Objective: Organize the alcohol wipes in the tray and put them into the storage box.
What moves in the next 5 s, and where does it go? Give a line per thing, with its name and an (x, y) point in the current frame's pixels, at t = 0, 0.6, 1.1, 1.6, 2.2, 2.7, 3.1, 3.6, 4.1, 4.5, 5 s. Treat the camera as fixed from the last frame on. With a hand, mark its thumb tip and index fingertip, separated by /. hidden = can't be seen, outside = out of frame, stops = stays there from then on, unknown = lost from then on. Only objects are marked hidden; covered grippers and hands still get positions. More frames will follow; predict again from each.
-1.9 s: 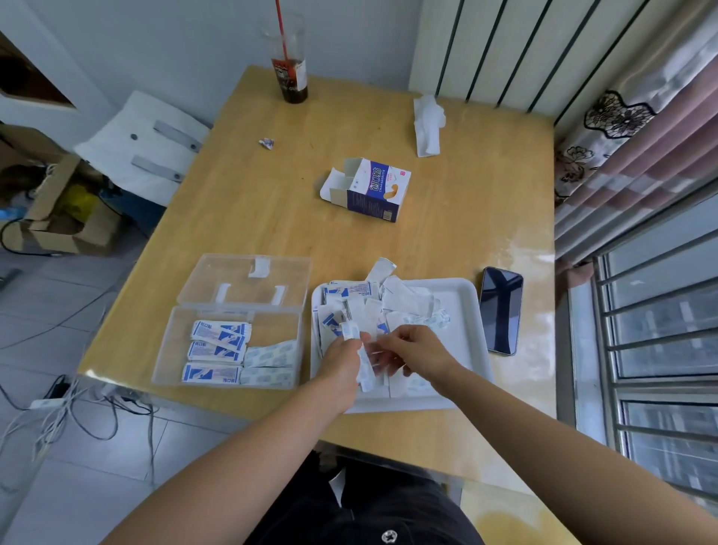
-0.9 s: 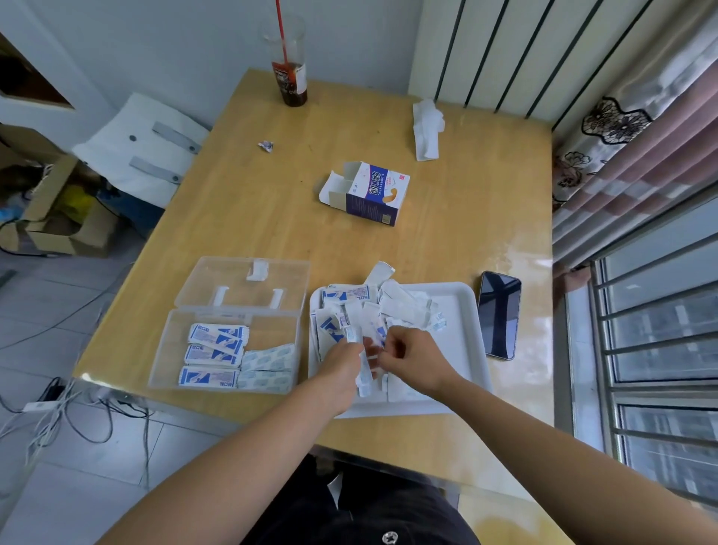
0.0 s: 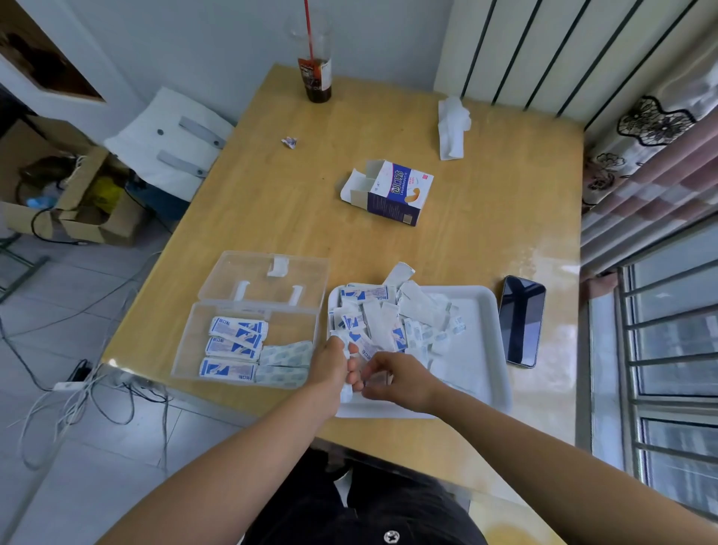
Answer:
stack of green-patterned white packets: (344, 369) (365, 368) (373, 367) (387, 366) (362, 381) (355, 380) (371, 370) (385, 367) (390, 369) (390, 367) (335, 347)
left hand: (340, 347)/(354, 352) (364, 357)/(377, 357) (372, 357)/(385, 356) (384, 353)/(400, 348) (355, 356)/(374, 348) (352, 359)/(365, 355) (367, 349)/(381, 347) (383, 345)/(401, 341) (372, 364)/(387, 355) (379, 350)/(376, 360) (322, 327)/(321, 342)
right hand: (365, 391)/(365, 382) (446, 333)/(432, 315) (445, 328)/(454, 328) (437, 330)/(451, 334) (358, 374)/(368, 363) (420, 329)/(430, 329) (410, 330)/(421, 332) (379, 368)/(391, 357) (397, 381)/(398, 379) (404, 381)/(394, 376) (342, 352)/(341, 360)

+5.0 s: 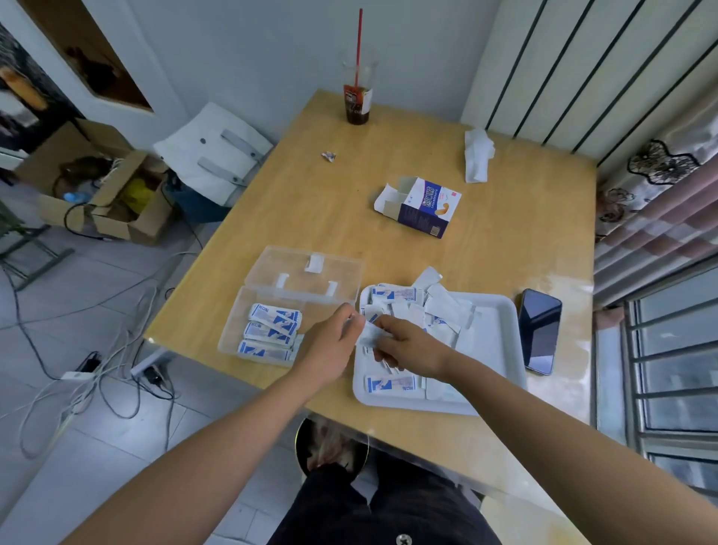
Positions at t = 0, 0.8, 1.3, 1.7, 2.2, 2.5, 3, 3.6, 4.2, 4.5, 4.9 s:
stack of green-patterned white packets: (371, 333) (349, 308) (326, 323) (321, 316) (326, 310) (325, 309) (326, 315) (328, 325) (335, 328) (332, 328) (325, 326)
left hand: (362, 313)/(359, 327) (317, 334)/(335, 329) (327, 330)/(338, 299) (320, 325)/(319, 310) (316, 309)/(318, 307) (311, 304)/(310, 304) (330, 322)/(336, 295) (325, 328)/(321, 316) (292, 354)/(311, 346) (306, 338)/(310, 340) (308, 329)/(313, 335)
right hand: (376, 339)/(376, 345) (371, 320)/(361, 323) (337, 319)/(334, 332) (349, 309)/(334, 310) (351, 308)/(331, 304) (353, 310)/(332, 302) (342, 314)/(333, 295) (359, 314)/(354, 309) (351, 322)/(352, 317) stops

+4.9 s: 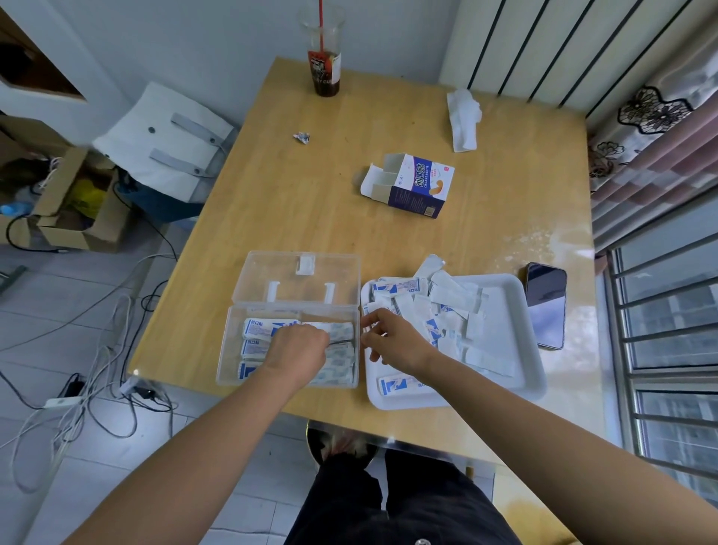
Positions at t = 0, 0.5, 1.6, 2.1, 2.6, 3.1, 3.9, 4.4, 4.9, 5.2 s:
stack of blue-and-white packets: hidden hidden hidden hidden (401, 319) (428, 303) (421, 337) (434, 335) (448, 327) (449, 329)
left hand: (313, 339)/(318, 342) (311, 329)/(303, 317) (318, 340)/(317, 333) (408, 313)/(414, 313) (389, 337)/(376, 316) (445, 306)/(440, 308) (411, 323)/(425, 316) (422, 320)/(424, 320) (411, 322)/(422, 323) (434, 328)/(440, 332)
right hand: (362, 331)/(360, 325) (365, 330)/(361, 326) (364, 331)/(361, 329) (442, 316)/(432, 317) (406, 322)/(424, 325) (428, 322)/(440, 319) (416, 324)/(422, 329) (435, 326)/(433, 330) (446, 319)/(452, 327) (444, 323)/(446, 329)

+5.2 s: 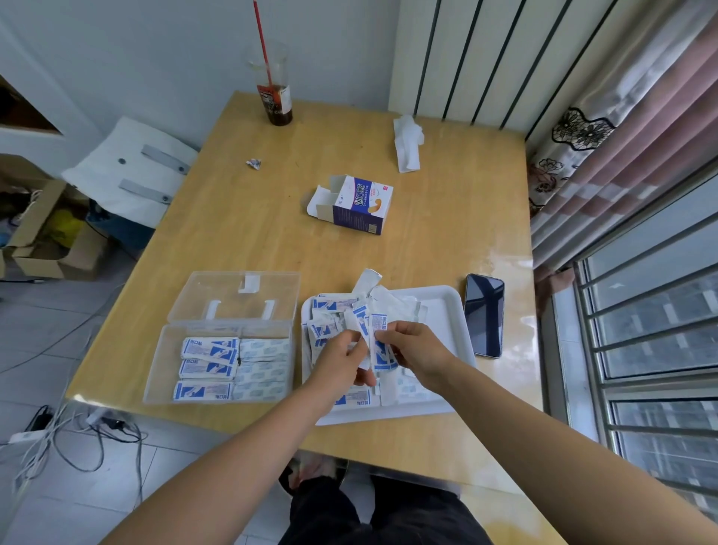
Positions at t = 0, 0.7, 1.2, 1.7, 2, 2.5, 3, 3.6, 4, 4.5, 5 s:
stack of blue-and-white packets: (378, 340) (400, 340) (373, 334) (401, 342) (416, 345) (382, 344) (364, 350) (361, 351) (366, 342) (371, 346) (357, 344)
left hand: (363, 340)/(370, 344) (321, 333)/(325, 320) (335, 332)/(324, 342) (335, 346)/(348, 337) (335, 348)/(341, 342) (359, 321)/(377, 323) (347, 336)/(352, 313) (364, 330)/(366, 321) (352, 334)/(356, 332) (347, 325)/(361, 345) (338, 337)/(350, 347)
right hand: (375, 335)/(376, 340) (400, 334)/(412, 343) (369, 324)/(374, 332) (405, 333)/(402, 333) (417, 338)/(413, 336) (387, 334)/(383, 330) (369, 338)/(364, 348) (358, 349)/(356, 357) (375, 349)/(378, 355) (367, 347)/(370, 343) (347, 351)/(347, 338)

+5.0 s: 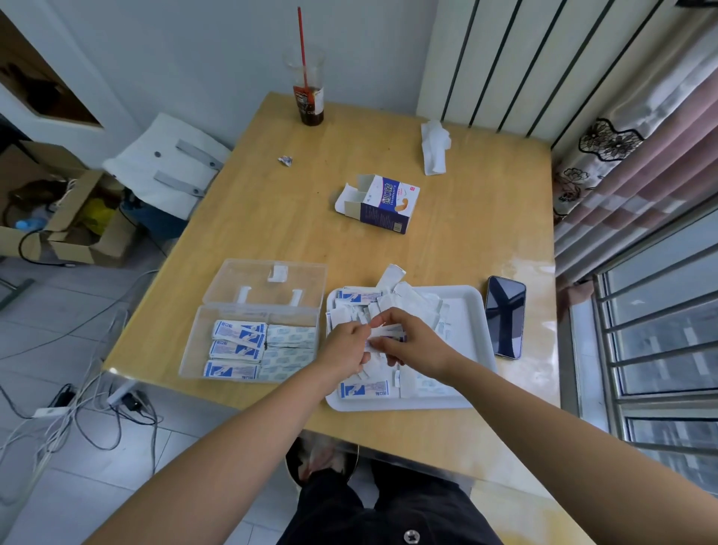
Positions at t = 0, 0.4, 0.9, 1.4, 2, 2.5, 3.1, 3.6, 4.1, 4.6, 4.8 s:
stack of blue-and-white packets: (381, 334) (346, 330) (292, 338) (286, 314) (278, 318) (251, 328) (234, 350) (228, 349) (237, 348) stops
left hand: (363, 326)/(374, 336) (328, 311)/(335, 331) (259, 322)/(270, 339) (241, 334)/(250, 336) (233, 324)/(246, 327) (226, 323)/(235, 321) (184, 341)/(180, 331) (176, 337)/(174, 327) (358, 322)/(372, 320) (372, 324)/(378, 330) (381, 304)/(384, 313)
right hand: (372, 339)/(371, 328) (351, 324)/(334, 318) (287, 343)/(282, 320) (283, 318)/(285, 300) (273, 322)/(276, 305) (242, 329)/(243, 326) (243, 361)/(243, 357) (238, 346)/(235, 344) (398, 314)/(404, 316) (389, 322)/(402, 323) (386, 322)/(397, 324)

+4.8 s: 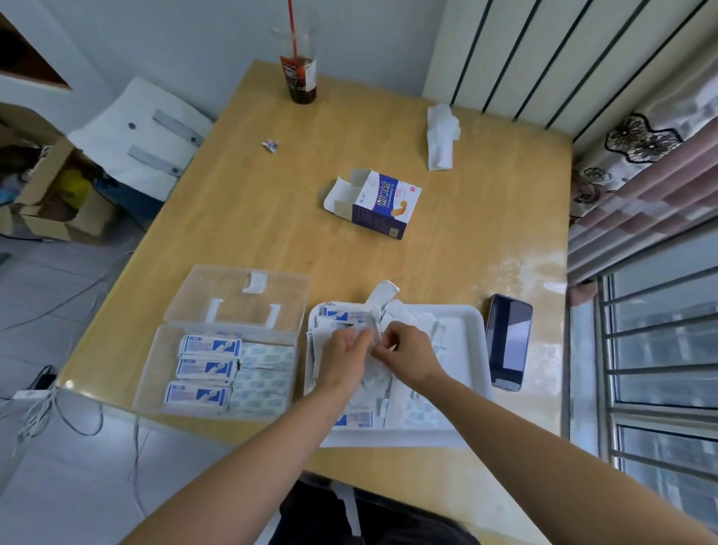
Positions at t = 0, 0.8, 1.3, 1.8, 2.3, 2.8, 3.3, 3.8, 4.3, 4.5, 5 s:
small bunch of blue-and-white packets: (371, 335) (352, 351) (363, 354) (369, 363) (364, 363) (344, 375) (338, 368) (350, 357) (351, 352) (356, 351) (373, 355)
white wipe packet: hidden (368, 343) (401, 351) (427, 355) (441, 360) hidden hidden hidden hidden hidden hidden
white wipe packet: hidden hidden hidden hidden hidden (366, 343) (364, 343) (370, 350) (377, 355) (388, 367) (410, 376)
left hand: (370, 330)/(373, 339) (349, 349)/(361, 340) (357, 348)/(364, 342) (367, 358)/(384, 354) (364, 365)/(379, 357) (345, 369)/(354, 365) (347, 358)/(353, 362) (363, 359)/(362, 366) (371, 341)/(363, 356) (376, 341)/(367, 354) (396, 352)/(388, 362)
right hand: (375, 347)/(387, 351) (354, 363)/(370, 358) (392, 356)/(386, 351) (413, 381)/(424, 368) (437, 383)/(453, 364) (373, 351)/(390, 346) (371, 356)/(383, 358) (366, 372)/(386, 365) (378, 373)/(390, 367) (380, 362)/(398, 356) (402, 361)/(413, 370)

